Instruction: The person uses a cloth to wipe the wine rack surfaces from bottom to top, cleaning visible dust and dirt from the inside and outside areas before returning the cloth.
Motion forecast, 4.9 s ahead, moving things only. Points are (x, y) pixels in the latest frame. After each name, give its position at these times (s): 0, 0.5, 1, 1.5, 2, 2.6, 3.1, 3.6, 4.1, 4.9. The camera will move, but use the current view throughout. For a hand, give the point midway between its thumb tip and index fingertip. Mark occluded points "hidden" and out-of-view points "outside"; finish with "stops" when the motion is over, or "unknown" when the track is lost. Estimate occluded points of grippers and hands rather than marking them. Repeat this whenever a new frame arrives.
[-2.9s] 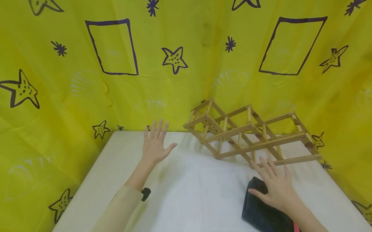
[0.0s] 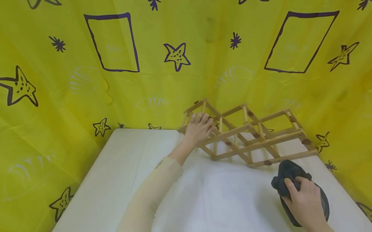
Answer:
wooden lattice wine rack: (243, 135) (230, 136) (212, 139) (198, 142) stops
dark cloth with pink stripe: (300, 192) (310, 178) (295, 160) (270, 155) (261, 152) (270, 162) (265, 156) (281, 139) (271, 120) (259, 116)
left hand: (215, 127) (201, 129) (182, 134) (166, 139) stops
right hand: (288, 189) (299, 174) (287, 156) (260, 151) (255, 150) (263, 157) (257, 152) (276, 133) (263, 128) (251, 129)

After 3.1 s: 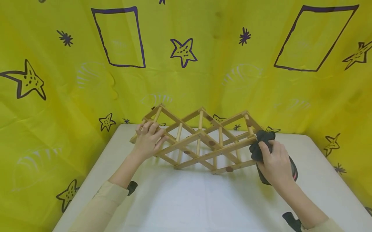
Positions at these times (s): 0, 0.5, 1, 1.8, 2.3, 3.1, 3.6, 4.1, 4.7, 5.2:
dark cloth with pink stripe: (272, 157) (290, 140) (280, 120) (267, 116) (266, 121) (266, 118) (265, 115) (266, 120) (264, 114) (271, 116)
right hand: (264, 152) (285, 133) (271, 128) (259, 129) (261, 132) (259, 132) (256, 126) (259, 132) (255, 123) (261, 124)

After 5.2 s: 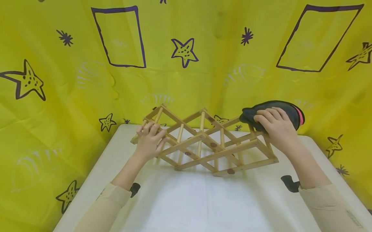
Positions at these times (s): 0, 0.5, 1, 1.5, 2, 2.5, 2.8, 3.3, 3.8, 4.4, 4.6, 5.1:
dark cloth with pink stripe: (273, 117) (291, 139) (274, 168) (258, 177) (246, 175) (245, 175) (244, 176) (237, 175) (242, 173) (236, 175) (245, 173) (236, 174)
right hand: (263, 125) (282, 145) (269, 179) (249, 187) (230, 180) (228, 174) (226, 174) (220, 175) (225, 172) (219, 177) (226, 173) (220, 181)

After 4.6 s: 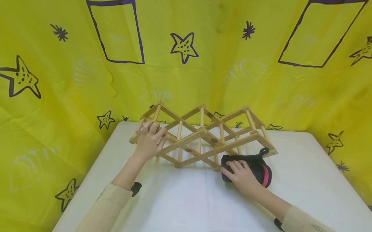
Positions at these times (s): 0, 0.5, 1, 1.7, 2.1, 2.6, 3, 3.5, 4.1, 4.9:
dark cloth with pink stripe: (246, 171) (236, 172) (245, 171) (245, 169) (255, 154) (238, 120) (231, 120) (227, 121) (226, 120) (228, 123)
right hand: (227, 171) (221, 179) (226, 172) (227, 172) (236, 155) (219, 120) (216, 113) (214, 117) stops

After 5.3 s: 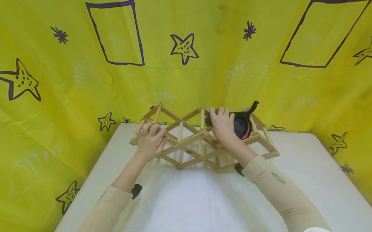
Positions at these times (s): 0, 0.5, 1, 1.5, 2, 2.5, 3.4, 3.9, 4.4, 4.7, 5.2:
dark cloth with pink stripe: (230, 125) (229, 124) (228, 122) (229, 124) (231, 125) (230, 120) (238, 131) (241, 151) (239, 157) (234, 153) (231, 152)
right hand: (216, 119) (213, 118) (213, 117) (213, 118) (215, 119) (217, 113) (219, 128) (224, 148) (224, 154) (217, 149) (210, 147)

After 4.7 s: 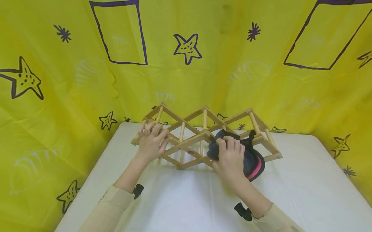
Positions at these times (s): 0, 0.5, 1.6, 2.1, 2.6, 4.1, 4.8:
dark cloth with pink stripe: (237, 155) (234, 153) (232, 158) (236, 161) (229, 157) (204, 162) (209, 165)
right hand: (220, 150) (212, 148) (212, 152) (217, 156) (212, 152) (191, 157) (193, 160)

